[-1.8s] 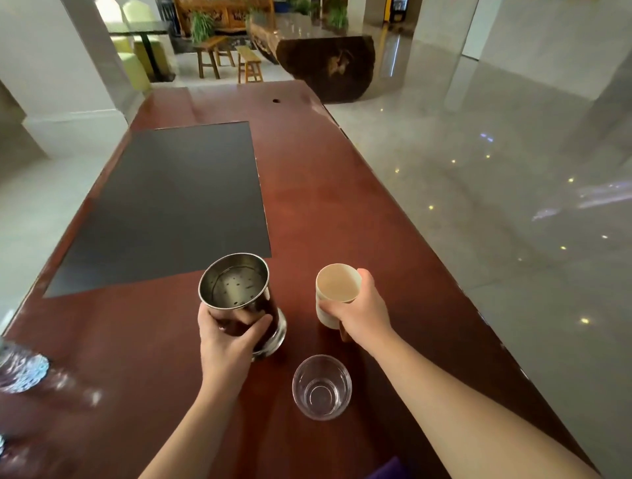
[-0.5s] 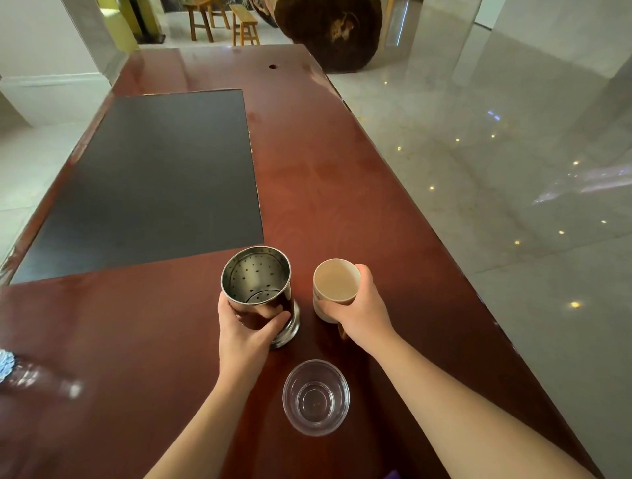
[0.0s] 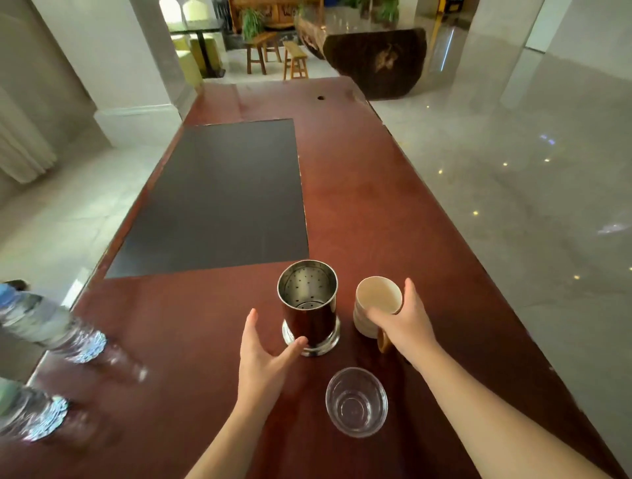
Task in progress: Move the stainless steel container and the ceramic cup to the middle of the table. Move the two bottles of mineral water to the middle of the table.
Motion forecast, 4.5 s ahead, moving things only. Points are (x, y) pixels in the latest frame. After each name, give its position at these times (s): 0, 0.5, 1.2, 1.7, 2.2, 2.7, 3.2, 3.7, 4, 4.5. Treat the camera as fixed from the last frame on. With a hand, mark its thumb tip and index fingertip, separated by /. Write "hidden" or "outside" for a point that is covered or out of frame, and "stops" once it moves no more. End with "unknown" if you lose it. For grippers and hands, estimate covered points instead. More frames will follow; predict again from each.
water bottle with blue cap: (25, 412) (25, 412) (25, 412) (11, 398) (15, 398) (94, 346) (151, 324) (172, 322) stops
water bottle with blue cap: (47, 325) (47, 325) (47, 325) (44, 323) (57, 323) (167, 304) (225, 308) stops
left hand: (305, 340)/(253, 308) (181, 386)/(130, 375) (15, 437)/outside (34, 396)/outside (42, 397)/outside (121, 356)/(84, 348) (173, 335)/(140, 326) (195, 333)/(166, 324) (195, 333)/(163, 325) (183, 348)/(151, 329)
right hand: (365, 307)/(408, 277) (296, 248)/(319, 222) (45, 345)/(95, 301) (0, 358)/(50, 308) (29, 344)/(46, 319) (139, 319)/(161, 299) (199, 321)/(217, 299) (201, 322)/(220, 299) (202, 323)/(221, 302) (199, 326)/(227, 315)

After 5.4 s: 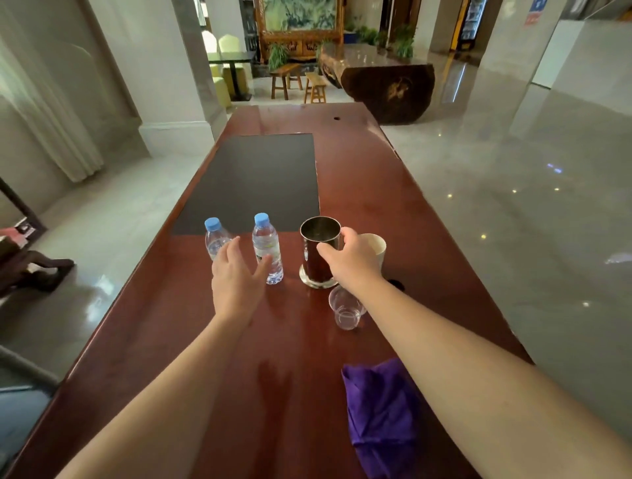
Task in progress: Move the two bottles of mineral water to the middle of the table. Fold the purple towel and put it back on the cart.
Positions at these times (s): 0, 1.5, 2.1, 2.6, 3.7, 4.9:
purple towel: (383, 415) (378, 415) (402, 408) (446, 381) (333, 427) outside
left hand: (267, 255)/(236, 239) (367, 386)/(358, 381) (390, 396)/(382, 344) (468, 383)/(473, 378) (295, 416)/(311, 398) outside
right hand: (322, 241)/(342, 228) (400, 415)/(408, 418) (425, 369)/(410, 363) (456, 293)/(426, 306) (351, 366)/(325, 378) outside

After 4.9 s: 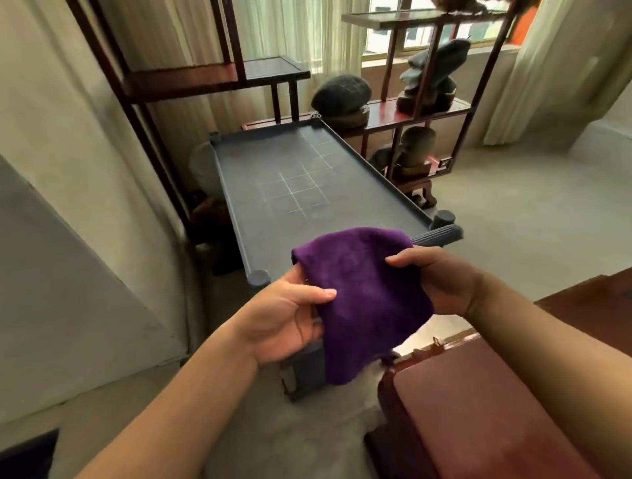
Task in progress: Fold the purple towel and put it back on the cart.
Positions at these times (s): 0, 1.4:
purple towel: (362, 294) (331, 287)
left hand: (341, 301)/(348, 255) (290, 275)/(290, 275)
right hand: (387, 266)/(364, 262) (348, 238)/(350, 226)

